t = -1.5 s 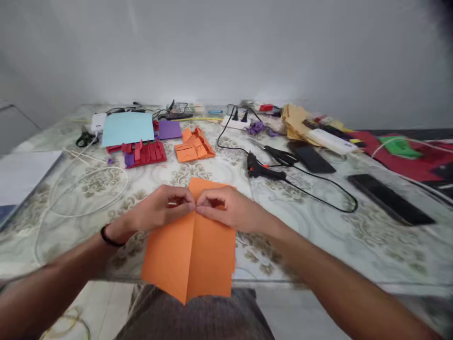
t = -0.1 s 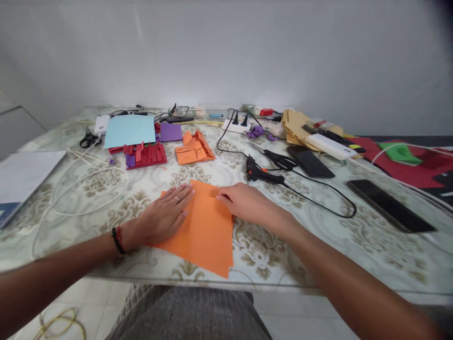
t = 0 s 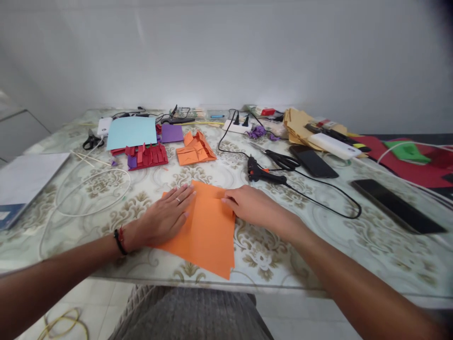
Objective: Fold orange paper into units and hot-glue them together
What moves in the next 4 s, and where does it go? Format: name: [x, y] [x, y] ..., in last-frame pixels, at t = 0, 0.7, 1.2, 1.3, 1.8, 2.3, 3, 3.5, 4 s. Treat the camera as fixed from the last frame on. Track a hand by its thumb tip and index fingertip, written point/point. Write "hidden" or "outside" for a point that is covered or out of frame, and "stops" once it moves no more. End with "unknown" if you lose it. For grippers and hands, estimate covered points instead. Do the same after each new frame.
small orange paper piece: [178, 219] [179, 219] [179, 216] [178, 215] [178, 217] [177, 213] [177, 212] [174, 206] [173, 206]
left hand: [184, 213]/[197, 195] [185, 213]/[197, 195] [185, 212]/[198, 190] [187, 214]/[198, 192] [187, 215]/[199, 194] [185, 213]/[194, 189] [187, 216]/[193, 195] [184, 229]/[194, 204] [185, 228]/[193, 204]
right hand: [225, 199]/[231, 211] [225, 205]/[233, 214] [221, 206]/[229, 215] [221, 205]/[228, 214] [227, 208]/[238, 219] [223, 211]/[234, 223] [225, 218]/[238, 230] [222, 224]/[236, 236] [225, 226]/[237, 240]

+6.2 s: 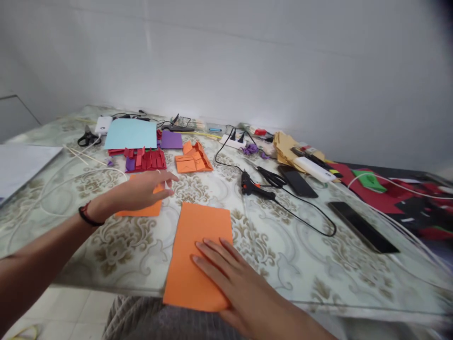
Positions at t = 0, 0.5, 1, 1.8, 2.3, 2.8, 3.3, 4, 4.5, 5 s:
orange paper sheet: [200, 255] [214, 193] [200, 159] [198, 192] [199, 197] [206, 202] [202, 214] [202, 216] [202, 219] [202, 220]
left hand: [173, 189]/[176, 182] [178, 210]/[192, 184] [182, 179]/[185, 179] [187, 187]/[188, 174] [189, 190]/[193, 176] [191, 197]/[199, 177] [197, 207]/[178, 215] [194, 193]/[195, 184] [191, 195]/[193, 185] [190, 196]/[192, 186]
right hand: [215, 313]/[193, 259] [229, 199]/[217, 194] [224, 183]/[223, 169] [209, 188]/[210, 189] [210, 187]/[210, 183] [215, 184]/[217, 166] [206, 198]/[203, 176] [209, 189]/[212, 196] [207, 194]/[213, 201] [206, 194]/[209, 200]

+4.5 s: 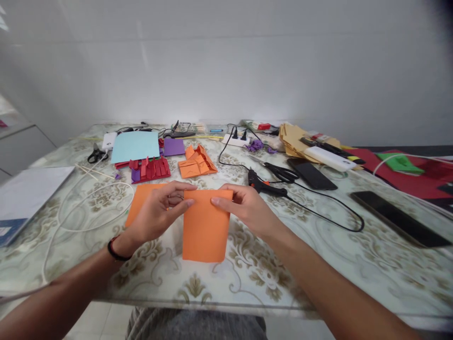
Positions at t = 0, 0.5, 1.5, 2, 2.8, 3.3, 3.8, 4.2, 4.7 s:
orange paper sheet: [207, 225] [207, 226] [207, 227] [206, 228] [202, 224] [206, 213] [202, 204] [206, 199] [203, 193]
left hand: [193, 202]/[196, 190] [193, 202]/[195, 191] [192, 199]/[197, 192] [191, 196]/[195, 189] [188, 192]/[190, 180] [199, 209]/[197, 218] [195, 201]/[192, 210] [197, 209]/[192, 217] [193, 206]/[189, 214]
right hand: [210, 198]/[217, 205] [209, 199]/[213, 205] [213, 189]/[217, 203] [214, 187]/[216, 197] [212, 189]/[226, 205] [219, 185]/[223, 198] [213, 191]/[216, 202] [217, 187]/[217, 196] [213, 192]/[219, 203]

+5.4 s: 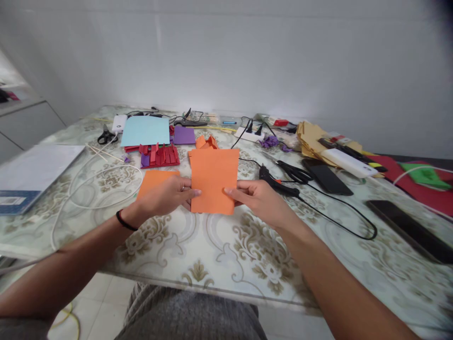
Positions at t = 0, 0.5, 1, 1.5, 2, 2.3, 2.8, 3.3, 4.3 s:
orange paper sheet: [214, 181] [211, 175] [209, 171] [213, 177] [213, 185] [214, 191] [214, 194] [217, 199] [220, 214]
left hand: [202, 192]/[195, 202] [205, 189]/[195, 196] [202, 185]/[194, 193] [204, 192]/[195, 198] [207, 181]/[198, 191] [206, 178]/[197, 187] [204, 177]/[193, 188] [203, 179]/[199, 184] [203, 185]/[209, 177]
right hand: [220, 189]/[221, 198] [222, 192]/[239, 204] [222, 193]/[229, 201] [223, 186]/[228, 199] [223, 185]/[224, 196] [224, 184]/[225, 196] [226, 184]/[233, 199] [228, 181]/[236, 197] [228, 180]/[236, 195]

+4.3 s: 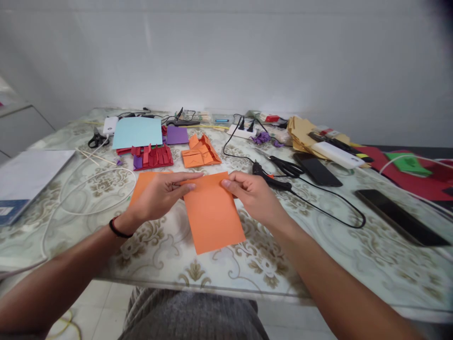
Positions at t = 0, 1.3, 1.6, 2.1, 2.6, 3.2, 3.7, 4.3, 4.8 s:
orange paper sheet: [214, 212] [216, 235] [211, 230] [179, 176] [204, 182] [208, 197] [215, 227] [197, 216] [197, 204]
left hand: [196, 184]/[202, 176] [208, 200]/[202, 206] [200, 192]/[195, 201] [161, 150]/[157, 159] [190, 172]/[185, 193] [197, 186]/[192, 193] [205, 201]/[201, 199] [187, 185]/[181, 193] [185, 179]/[181, 181]
right hand: [219, 179]/[228, 193] [206, 201]/[211, 205] [208, 201]/[212, 205] [230, 177]/[233, 170] [230, 176]/[228, 182] [224, 173]/[224, 180] [206, 195]/[209, 199] [214, 202]/[220, 204] [225, 187]/[231, 188]

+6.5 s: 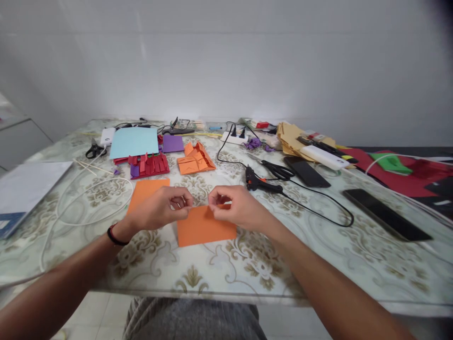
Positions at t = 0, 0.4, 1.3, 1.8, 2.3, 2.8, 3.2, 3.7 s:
orange paper sheet: [206, 226] [208, 217] [190, 187] [184, 210] [200, 237] [190, 227] [193, 234] [195, 234]
left hand: [185, 210]/[188, 210] [190, 201]/[190, 195] [176, 174]/[174, 182] [178, 193]/[192, 179] [182, 201]/[189, 200] [185, 195]/[179, 202] [188, 218]/[192, 211] [189, 217]/[192, 212]
right hand: [214, 209]/[214, 210] [217, 206]/[216, 207] [211, 186]/[214, 189] [205, 200]/[212, 208] [205, 203]/[210, 215] [214, 200]/[219, 209] [217, 212]/[223, 215] [220, 206]/[230, 218]

